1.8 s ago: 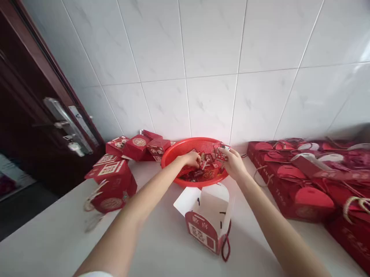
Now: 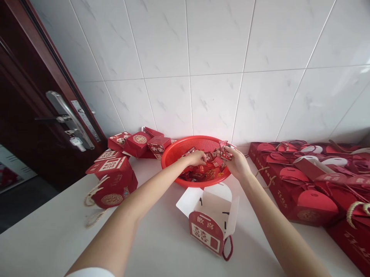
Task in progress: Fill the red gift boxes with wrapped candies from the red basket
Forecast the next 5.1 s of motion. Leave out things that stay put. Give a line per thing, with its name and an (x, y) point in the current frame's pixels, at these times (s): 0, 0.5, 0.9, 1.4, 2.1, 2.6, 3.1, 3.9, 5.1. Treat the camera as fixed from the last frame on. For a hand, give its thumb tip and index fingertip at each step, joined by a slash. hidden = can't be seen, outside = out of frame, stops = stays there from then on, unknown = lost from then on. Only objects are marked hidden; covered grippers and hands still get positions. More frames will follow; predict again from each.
handful of wrapped candies: (225, 152) (223, 152) (223, 152) (223, 152) (224, 151) (225, 152) (229, 147) (250, 152) (218, 225)
left hand: (206, 165)/(205, 164) (215, 141)/(215, 141) (195, 155)/(195, 156) (190, 159)/(193, 159) (199, 167)/(206, 167) (204, 166)/(208, 166) (201, 159)/(203, 161) (206, 167)/(205, 165) (205, 240)/(212, 184)
right hand: (223, 147)/(224, 147) (218, 148)/(219, 148) (219, 147)/(220, 148) (219, 147)/(220, 148) (219, 147)/(221, 148) (224, 146)/(224, 147) (225, 142)/(226, 144) (248, 149)/(241, 149) unknown

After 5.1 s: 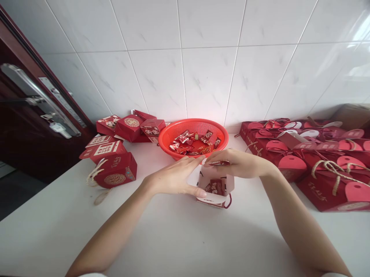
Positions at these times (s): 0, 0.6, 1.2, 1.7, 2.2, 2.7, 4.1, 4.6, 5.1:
red gift box with red cord handles: (214, 186) (214, 185) (214, 185) (215, 187) (219, 195) (218, 196) (231, 199) (221, 203) (213, 190)
left hand: (207, 196)/(210, 157) (208, 198)/(210, 156) (207, 193)/(205, 151) (217, 189)/(218, 166) (218, 191)/(221, 162) (219, 188)/(218, 185) (233, 204)/(232, 158) (231, 207)/(232, 156) (217, 180)/(217, 154)

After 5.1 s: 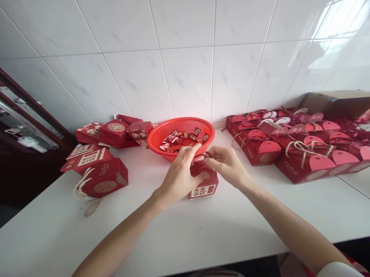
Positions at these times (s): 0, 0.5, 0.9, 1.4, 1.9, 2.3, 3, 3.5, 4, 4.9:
red gift box with red cord handles: (203, 180) (226, 176) (273, 173) (281, 168) stops
red gift box without handles: (89, 160) (89, 160) (89, 160) (89, 160) (89, 160) (89, 160) (127, 164) (171, 169) (211, 181) (203, 179)
left hand: (206, 170)/(204, 147) (215, 175)/(215, 160) (216, 184)/(218, 185) (217, 190)/(221, 192) (218, 187)/(221, 189) (159, 123)/(162, 124) unknown
right hand: (205, 160)/(207, 164) (223, 153)/(227, 157) (285, 141)/(290, 145) (285, 148)/(289, 148) (240, 168)/(241, 160) (242, 167)/(243, 160) (233, 174)/(232, 172) (225, 163)/(220, 167) (218, 169)/(215, 156) (228, 160)/(220, 159)

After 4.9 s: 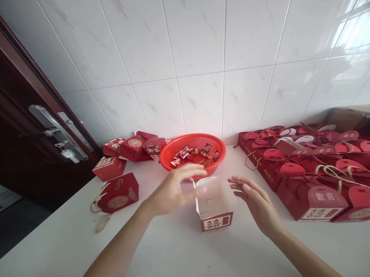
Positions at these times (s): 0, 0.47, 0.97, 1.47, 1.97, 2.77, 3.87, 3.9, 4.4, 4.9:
handful of red and yellow wrapped candies: hidden hidden (196, 153) (192, 144) (197, 145) (199, 143) (204, 141) (204, 142) (204, 144) (203, 146)
left hand: (211, 198)/(212, 175) (189, 179)/(193, 159) (195, 160)/(201, 153) (196, 146)/(196, 141) (195, 147)/(195, 142) (191, 140)/(192, 140) (194, 174)/(194, 169) (194, 174)/(195, 169) (196, 150)/(196, 149) (203, 138)/(201, 136)
right hand: (241, 184)/(231, 181) (240, 182)/(232, 181) (238, 187)/(232, 185) (232, 159)/(229, 158) (201, 138)/(205, 143) (205, 140)/(209, 137) (204, 139)/(208, 142) stops

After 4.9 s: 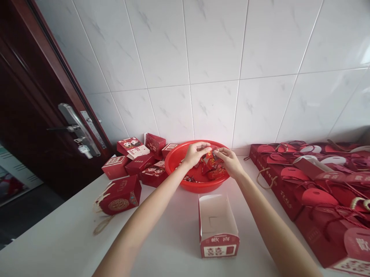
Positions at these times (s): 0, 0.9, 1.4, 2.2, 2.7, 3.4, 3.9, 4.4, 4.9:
red gift box without handles: (218, 227) (218, 227) (216, 232) (215, 219) (216, 218) (217, 219) (222, 218) stops
handful of red and yellow wrapped candies: (211, 157) (215, 155) (219, 189) (216, 203) (217, 215) (217, 215) hidden hidden hidden
left hand: (213, 149)/(210, 146) (204, 198)/(207, 197) (198, 210)/(207, 208) (199, 214)/(209, 198) (199, 214)/(207, 191) (212, 203)/(213, 186) (221, 211)/(213, 179) (220, 213)/(216, 183) (219, 211)/(218, 183)
right hand: (214, 150)/(217, 154) (214, 151)/(218, 149) (217, 198)/(220, 198) (218, 200)/(208, 205) (216, 201)/(206, 203) (233, 246)/(224, 219) (236, 243)/(232, 215) (236, 241)/(232, 214) (235, 239)/(231, 214)

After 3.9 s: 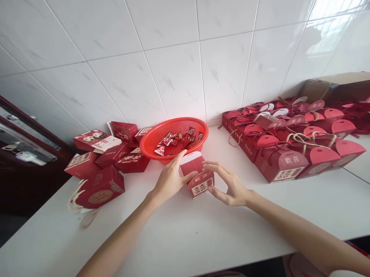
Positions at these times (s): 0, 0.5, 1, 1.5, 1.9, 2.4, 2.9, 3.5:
left hand: (197, 171)/(188, 149) (197, 173)/(191, 151) (196, 172)/(192, 151) (196, 168)/(191, 151) (193, 169)/(190, 154) (193, 172)/(198, 164) stops
right hand: (209, 188)/(203, 170) (209, 187)/(204, 170) (209, 186)/(203, 169) (209, 186)/(205, 166) (211, 184)/(205, 174) (207, 184)/(202, 173) (205, 183)/(204, 167) (198, 191)/(198, 167)

